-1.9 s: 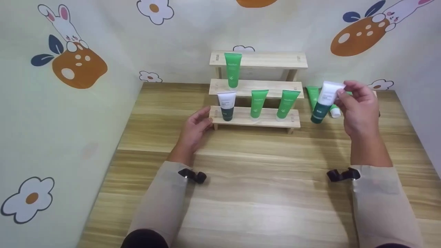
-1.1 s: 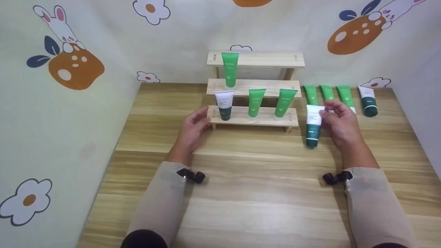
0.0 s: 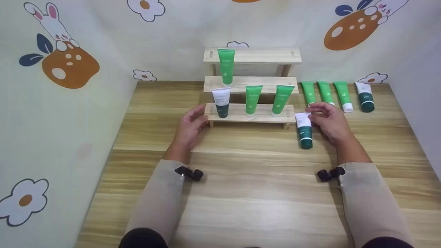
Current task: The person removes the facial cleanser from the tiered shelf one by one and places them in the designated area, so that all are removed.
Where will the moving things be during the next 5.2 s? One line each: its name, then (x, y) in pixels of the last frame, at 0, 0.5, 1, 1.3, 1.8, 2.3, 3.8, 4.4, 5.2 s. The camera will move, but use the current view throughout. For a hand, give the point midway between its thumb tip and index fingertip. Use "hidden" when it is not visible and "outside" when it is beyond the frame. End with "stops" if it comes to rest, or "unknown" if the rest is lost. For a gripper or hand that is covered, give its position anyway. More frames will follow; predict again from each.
green cleanser tube with white cap: (227, 68) (227, 68) (227, 68) (227, 68) (227, 68) (227, 68) (240, 69) (274, 68) (318, 85)
right hand: (306, 113) (307, 114) (310, 108) (309, 94) (292, 67) (264, 55) (243, 55) (281, 55) (326, 63)

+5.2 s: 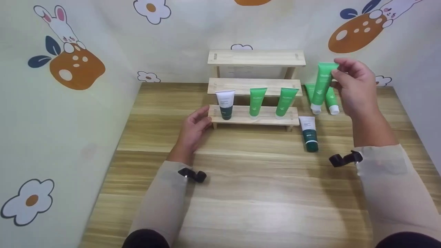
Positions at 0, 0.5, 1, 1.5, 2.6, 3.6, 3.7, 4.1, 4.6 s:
green cleanser tube with white cap: (322, 87) (330, 108) (331, 122) (330, 129) (326, 133) stops
right hand: (330, 66) (339, 90) (338, 103) (334, 108) (327, 114) (328, 111) (329, 111) (329, 107) (312, 99)

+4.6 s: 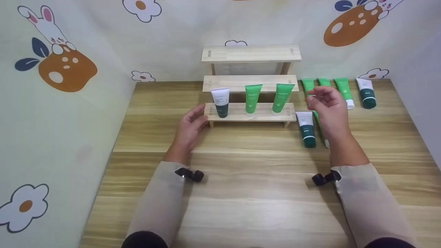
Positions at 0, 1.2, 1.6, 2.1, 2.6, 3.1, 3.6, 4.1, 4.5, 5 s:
green cleanser tube with white cap: (281, 99) (281, 98) (288, 99) (318, 99) (347, 110) (353, 118) (349, 122) (344, 127) stops
right hand: (308, 94) (286, 90) (295, 90) (330, 87) (359, 93) (363, 99) (356, 101) (347, 105) (342, 107) (338, 109)

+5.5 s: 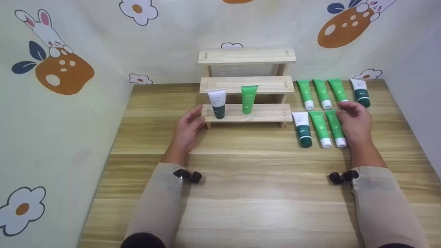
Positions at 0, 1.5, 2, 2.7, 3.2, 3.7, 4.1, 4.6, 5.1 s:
green cleanser tube with white cap: (248, 100) (248, 100) (248, 100) (248, 101) (258, 100) (277, 100) (303, 101) (337, 106) (358, 113)
right hand: (336, 108) (290, 97) (268, 96) (252, 94) (263, 91) (285, 89) (313, 88) (348, 92) (370, 98)

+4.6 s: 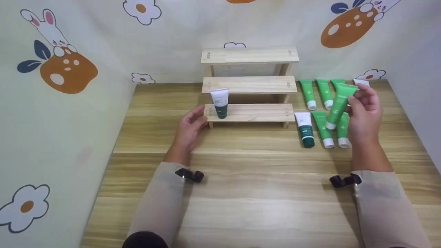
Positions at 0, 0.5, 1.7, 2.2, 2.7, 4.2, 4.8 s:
green cleanser tube with white cap: (340, 106) (361, 114) (357, 128) stops
right hand: (351, 92) (373, 98) (361, 109) (356, 112) (359, 109) (277, 94) (240, 101)

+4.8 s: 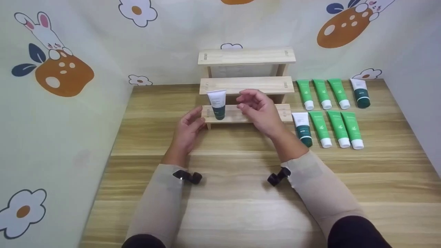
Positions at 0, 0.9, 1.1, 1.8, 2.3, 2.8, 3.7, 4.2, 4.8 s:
white and dark green cleanser tube: (218, 105) (218, 105) (220, 106) (238, 103) (264, 100) (291, 100) (363, 103) (374, 114) (373, 122)
right hand: (237, 102) (222, 99) (224, 100) (243, 94) (270, 89) (299, 88) (377, 89) (384, 96) (382, 103)

